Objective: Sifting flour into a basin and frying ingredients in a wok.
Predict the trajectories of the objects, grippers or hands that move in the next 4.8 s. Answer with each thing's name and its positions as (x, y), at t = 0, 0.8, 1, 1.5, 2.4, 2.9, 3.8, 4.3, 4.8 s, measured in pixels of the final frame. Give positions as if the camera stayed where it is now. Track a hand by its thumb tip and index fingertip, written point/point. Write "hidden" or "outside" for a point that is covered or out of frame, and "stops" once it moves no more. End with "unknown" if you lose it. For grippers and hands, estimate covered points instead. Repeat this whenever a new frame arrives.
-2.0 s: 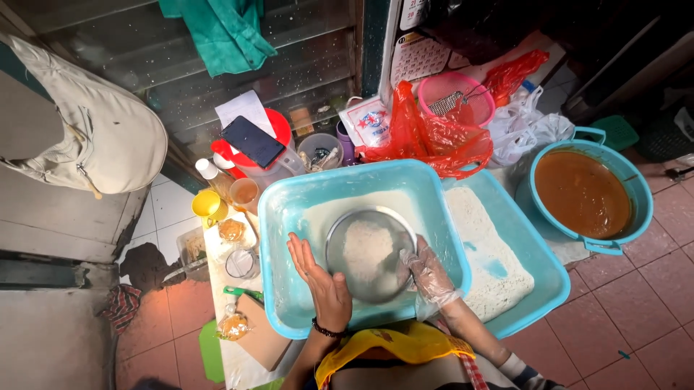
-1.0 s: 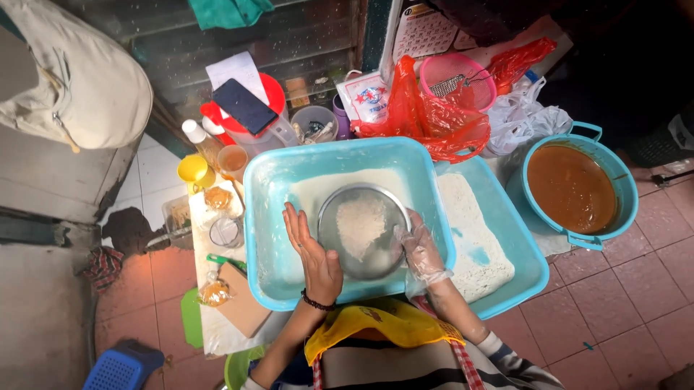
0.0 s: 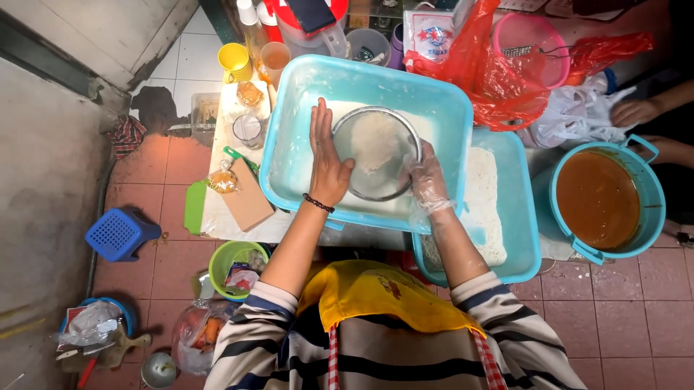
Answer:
round metal sieve: (375, 153) (389, 149) (388, 149) (379, 154) (388, 149) (377, 162) (388, 159) (386, 154) (386, 152)
left hand: (354, 164)/(329, 107) (359, 152)/(343, 107) (357, 151)/(341, 107) (346, 156)/(327, 105) (339, 151)/(326, 112) (339, 150)/(325, 112) (354, 154)/(330, 109) (353, 147)/(333, 102) (348, 148)/(332, 105)
right hand: (412, 158)/(413, 137) (421, 159)/(426, 137) (422, 158)/(424, 138) (405, 154)/(416, 134) (419, 154)/(424, 136) (407, 157)/(413, 139) (418, 160)/(425, 148) (422, 149)/(419, 138) (421, 153)/(424, 138)

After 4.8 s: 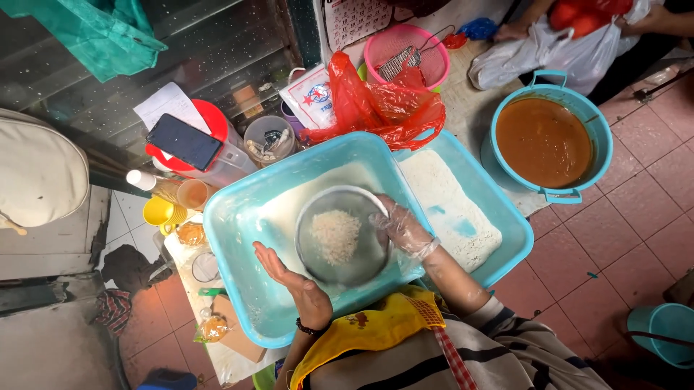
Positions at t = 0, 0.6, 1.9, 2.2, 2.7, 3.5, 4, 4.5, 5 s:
round metal sieve: (343, 235) (344, 239) (347, 237) (407, 95) (375, 96) (484, 171) (434, 225) (475, 208) (483, 205)
left hand: (305, 282)/(269, 251) (309, 285)/(273, 252) (309, 278)/(273, 245) (325, 185)/(317, 161) (324, 135)/(319, 136) (288, 244)/(281, 223) (249, 266)/(232, 249) (249, 274)/(233, 246) (249, 276)/(232, 246)
right hand: (372, 218)/(366, 201) (375, 222)/(368, 204) (374, 219)/(369, 207) (431, 106)/(444, 104) (407, 96)/(401, 85) (513, 180)/(518, 166) (451, 232)/(454, 225) (500, 222)/(504, 213) (505, 221)/(509, 217)

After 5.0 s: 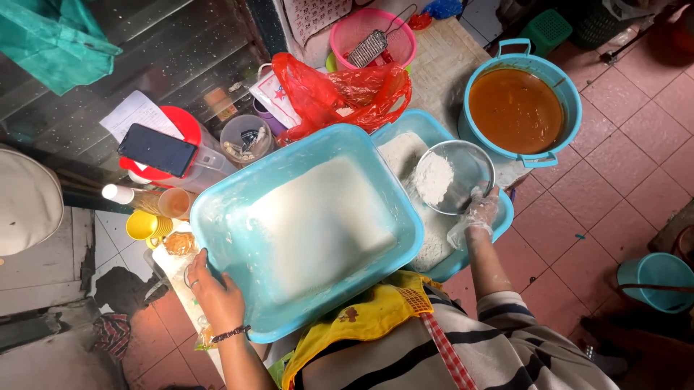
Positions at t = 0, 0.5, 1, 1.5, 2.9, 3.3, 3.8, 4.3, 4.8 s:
round metal sieve: (454, 177) (456, 152) (314, 230) (321, 225) (323, 238) (326, 236) (327, 232) (327, 226) (324, 231)
left hand: (226, 280)/(204, 251) (220, 265)/(179, 255) (275, 271)/(227, 243) (268, 273)/(229, 249) (267, 281)/(229, 253) (268, 281)/(231, 253) (271, 284)/(228, 251) (274, 282)/(232, 249) (280, 284)/(234, 249)
right hand: (477, 189)/(480, 184) (480, 164)/(483, 162) (343, 231)/(341, 229) (352, 224)/(346, 206) (355, 234)/(350, 201) (358, 233)/(352, 196) (358, 231)/(354, 196) (355, 219)/(360, 193) (346, 223)/(352, 196)

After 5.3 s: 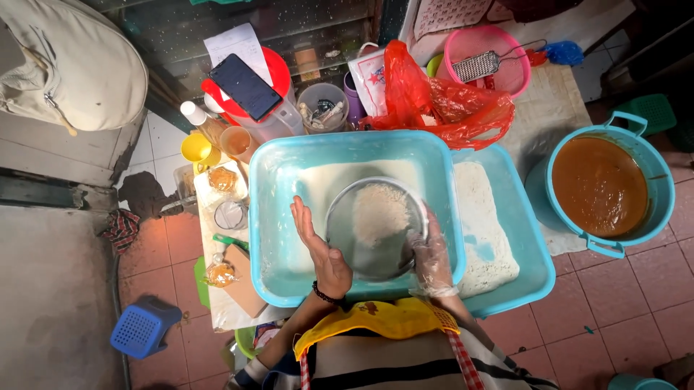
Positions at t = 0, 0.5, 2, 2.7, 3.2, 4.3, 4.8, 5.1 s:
round metal sieve: (376, 229) (387, 217) (372, 232) (382, 224) (377, 238) (391, 225) (384, 241) (389, 229)

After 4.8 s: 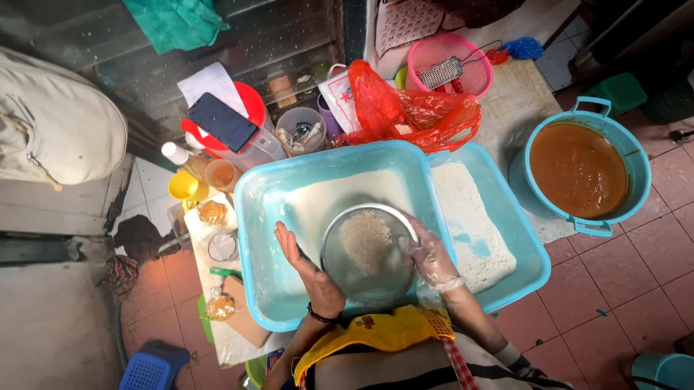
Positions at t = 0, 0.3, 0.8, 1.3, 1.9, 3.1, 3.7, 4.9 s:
round metal sieve: (370, 253) (373, 241) (366, 255) (371, 242) (411, 126) (504, 159) (512, 254) hidden
left hand: (321, 277)/(289, 229) (315, 276)/(287, 230) (315, 278)/(285, 230) (314, 278)/(285, 230) (291, 289)/(253, 247) (236, 337)/(215, 300) (421, 339)/(432, 323) (645, 220)/(655, 204)
right hand: (399, 241)/(398, 215) (407, 234)/(408, 211) (398, 241)/(397, 213) (406, 233)/(406, 211) (451, 132)/(450, 119) (529, 181)/(542, 168) (546, 378)/(557, 363) outside

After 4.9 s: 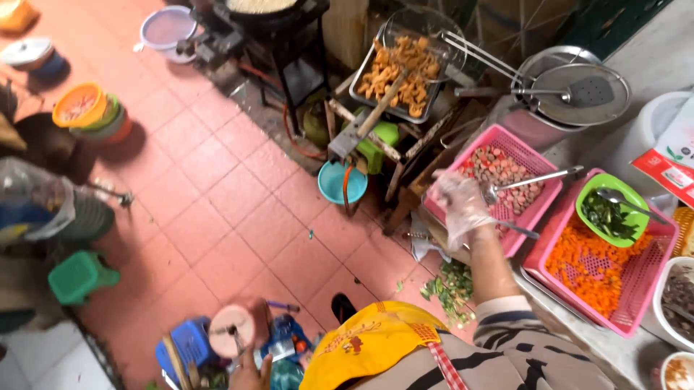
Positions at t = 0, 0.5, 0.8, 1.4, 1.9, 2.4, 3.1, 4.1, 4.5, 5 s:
long-handled slotted metal spatula: (564, 93) (564, 93) (522, 126) (324, 37) (283, 52) (290, 45) (309, 42) (295, 18) (253, 47) (232, 42)
left hand: (269, 357)/(248, 343) (223, 242)/(211, 228) (199, 237)/(188, 231) (171, 206)/(160, 201) (173, 225)/(162, 224) (178, 220)/(166, 219) (175, 216)/(163, 214) (184, 200)/(173, 196) (185, 198)/(173, 193) (184, 194)/(173, 188)
right hand: (437, 177)/(433, 172) (473, 100)/(468, 104) (464, 138)/(471, 141) (343, 77)/(352, 74) (314, 72)/(318, 74) (315, 74)/(318, 77) (330, 51)/(334, 61) (319, 47)/(330, 53) (282, 67)/(292, 74) (281, 67)/(292, 65)

